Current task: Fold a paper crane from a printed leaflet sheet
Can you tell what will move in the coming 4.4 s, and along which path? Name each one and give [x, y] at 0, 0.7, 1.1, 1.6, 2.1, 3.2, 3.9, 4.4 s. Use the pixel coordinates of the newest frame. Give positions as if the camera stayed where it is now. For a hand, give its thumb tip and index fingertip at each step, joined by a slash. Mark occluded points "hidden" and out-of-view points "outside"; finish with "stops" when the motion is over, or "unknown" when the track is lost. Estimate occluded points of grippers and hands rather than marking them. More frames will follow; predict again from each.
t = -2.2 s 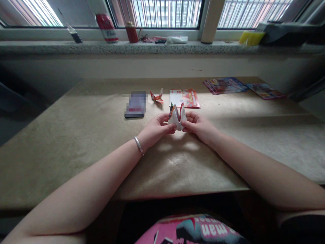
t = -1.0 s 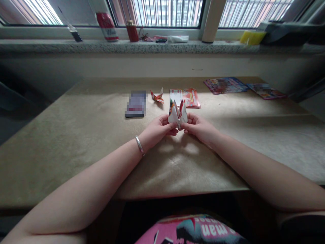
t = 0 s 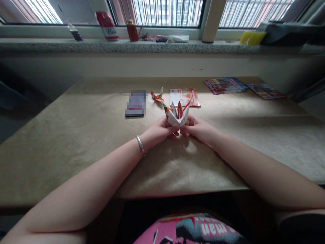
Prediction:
partly folded white printed leaflet sheet: [177, 115] [178, 118] [177, 122] [177, 124] [177, 124] [178, 126] [180, 128] [177, 125]
left hand: [185, 128]/[180, 123] [181, 120]/[180, 123] [179, 118]/[175, 120] [178, 119]/[175, 117] [179, 118]/[176, 117] [180, 117]/[175, 119] [182, 120]/[177, 119] [180, 120]/[172, 116]
right hand: [177, 130]/[178, 122] [179, 119]/[180, 122] [176, 124]/[177, 124] [178, 121]/[182, 124] [180, 120]/[183, 121] [180, 117]/[181, 120] [179, 118]/[183, 120] [176, 123]/[179, 117]

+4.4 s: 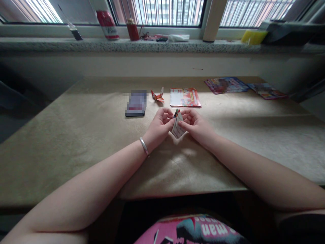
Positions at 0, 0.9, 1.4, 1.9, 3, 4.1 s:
left hand: [181, 120]/[173, 116] [182, 121]/[176, 117] [177, 122]/[174, 117] [176, 126]/[178, 117] [175, 126]/[177, 118] [178, 131]/[178, 123]
right hand: [177, 123]/[180, 117] [178, 120]/[181, 113] [179, 122]/[181, 121] [180, 123]/[182, 121] [180, 124]/[182, 123] [178, 133]/[178, 123]

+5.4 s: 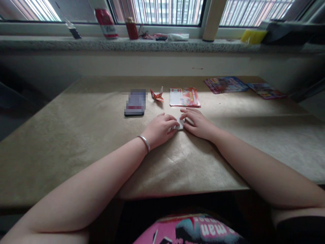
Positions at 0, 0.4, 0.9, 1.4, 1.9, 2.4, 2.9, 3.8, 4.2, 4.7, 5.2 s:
right hand: [184, 125]/[180, 121] [181, 130]/[179, 121] [182, 129]/[179, 122] [185, 126]/[181, 122] [184, 126]/[181, 126] [187, 123]/[183, 125] [195, 119]/[192, 121] [193, 120]/[190, 121] [193, 120]/[190, 121] [189, 120]/[186, 117] [187, 121]/[185, 118]

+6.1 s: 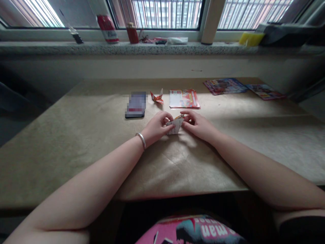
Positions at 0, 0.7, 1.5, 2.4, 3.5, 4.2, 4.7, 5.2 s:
partly folded white printed leaflet sheet: [175, 125] [178, 120] [179, 118] [178, 121] stops
left hand: [174, 126]/[172, 122] [178, 124]/[176, 118] [180, 129]/[179, 119] [177, 125]/[178, 116] [177, 126]/[174, 120] [177, 125]/[176, 123] [177, 125]/[176, 121] [175, 123]/[175, 124]
right hand: [183, 123]/[180, 113] [181, 121]/[182, 121] [177, 125]/[179, 121] [179, 126]/[179, 125] [181, 125]/[182, 124] [180, 125]/[180, 124] [181, 123]/[181, 119] [181, 124]/[179, 125]

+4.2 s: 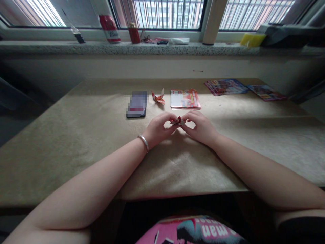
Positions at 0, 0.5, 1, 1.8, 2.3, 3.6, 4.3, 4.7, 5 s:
left hand: [178, 125]/[177, 123] [179, 125]/[177, 121] [177, 123]/[176, 124] [175, 122]/[169, 123] [174, 122]/[173, 121] [172, 125]/[174, 125] [169, 127]/[171, 127] stops
right hand: [181, 125]/[181, 124] [182, 123]/[182, 119] [182, 124]/[181, 125] [185, 122]/[183, 123] [186, 121]/[184, 122] [185, 121]/[186, 121] [185, 126]/[185, 126] [183, 128]/[183, 128] [185, 129]/[184, 131]

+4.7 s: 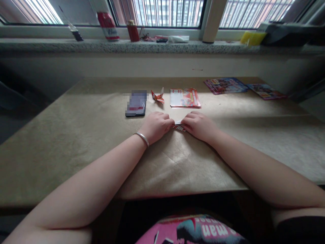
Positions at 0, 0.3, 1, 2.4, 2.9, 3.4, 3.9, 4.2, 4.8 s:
left hand: [170, 125]/[171, 127] [171, 127]/[172, 128] [178, 134]/[182, 130] [179, 139]/[186, 132] [177, 138]/[185, 131] [177, 139]/[185, 131] [177, 139]/[185, 132] [176, 137]/[184, 132] [174, 138]/[183, 131]
right hand: [182, 127]/[183, 127] [185, 127]/[184, 130] [189, 126]/[186, 126] [186, 133]/[186, 124] [187, 124]/[186, 125] [188, 121]/[186, 119] [187, 128]/[179, 120] [185, 124]/[179, 116] [183, 119]/[180, 114]

